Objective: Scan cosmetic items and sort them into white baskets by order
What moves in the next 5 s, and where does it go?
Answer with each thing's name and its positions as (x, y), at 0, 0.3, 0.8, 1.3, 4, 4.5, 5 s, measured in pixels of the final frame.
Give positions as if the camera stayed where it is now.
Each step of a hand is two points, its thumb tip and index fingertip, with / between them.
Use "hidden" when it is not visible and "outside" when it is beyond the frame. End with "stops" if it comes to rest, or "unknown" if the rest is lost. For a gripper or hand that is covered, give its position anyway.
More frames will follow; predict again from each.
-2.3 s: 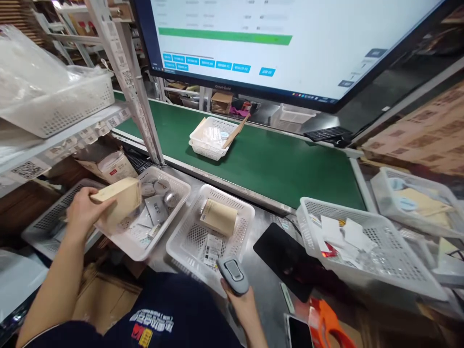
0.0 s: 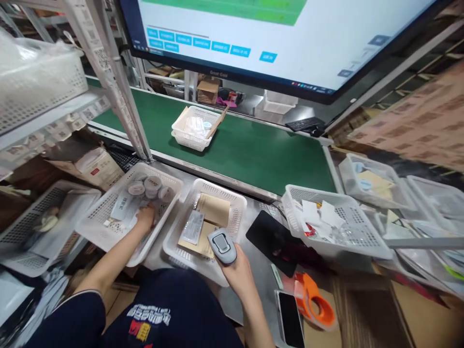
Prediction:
gray handheld barcode scanner: (223, 246) (217, 248) (201, 255) (211, 248) hidden (240, 274) (210, 274)
clear plastic packet: (151, 210) (153, 201) (204, 219) (203, 223) hidden hidden hidden
silver printed pouch: (125, 206) (125, 206) (125, 206) (120, 206) (198, 232) stops
round white cosmetic compact: (136, 189) (136, 189) (136, 189) (136, 189) hidden (141, 215) (142, 212)
left hand: (150, 214)/(150, 209) (153, 195)/(152, 193) (203, 209)/(203, 203) (119, 204)/(118, 203) unknown
right hand: (217, 254)/(219, 249) (214, 259)/(215, 251) (210, 274)/(206, 255) (206, 257)/(208, 250) unknown

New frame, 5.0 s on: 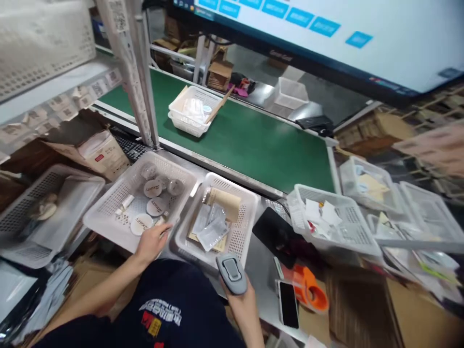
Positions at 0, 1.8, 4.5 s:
gray handheld barcode scanner: (231, 273) (235, 267) (252, 265)
small round clear jar: (153, 188) (169, 196) hidden
left hand: (167, 233)/(173, 225) (171, 191)/(168, 184) unknown
right hand: (221, 275)/(224, 269) (229, 281)/(231, 264) (246, 273)/(247, 263)

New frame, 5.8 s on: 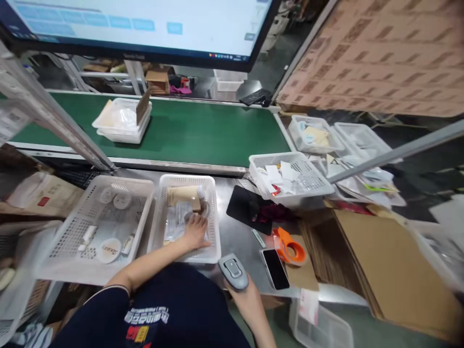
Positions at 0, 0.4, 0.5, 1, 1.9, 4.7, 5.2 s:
gray handheld barcode scanner: (233, 272) (208, 254) (202, 247) (188, 230) (209, 251) hidden (211, 232)
small round clear jar: (123, 200) (121, 201) (120, 201) (177, 205) hidden hidden hidden
small round clear jar: (107, 195) (107, 195) (107, 195) (107, 195) (104, 192) (185, 204) (185, 204)
left hand: (206, 241)/(208, 222) (131, 196)/(118, 192) (131, 198)/(118, 193) (176, 210)/(177, 194) (113, 194)/(109, 185) unknown
right hand: (225, 275)/(228, 270) (204, 261)/(206, 253) (199, 257)/(199, 247) (195, 245)/(192, 231) (206, 260)/(207, 252) unknown

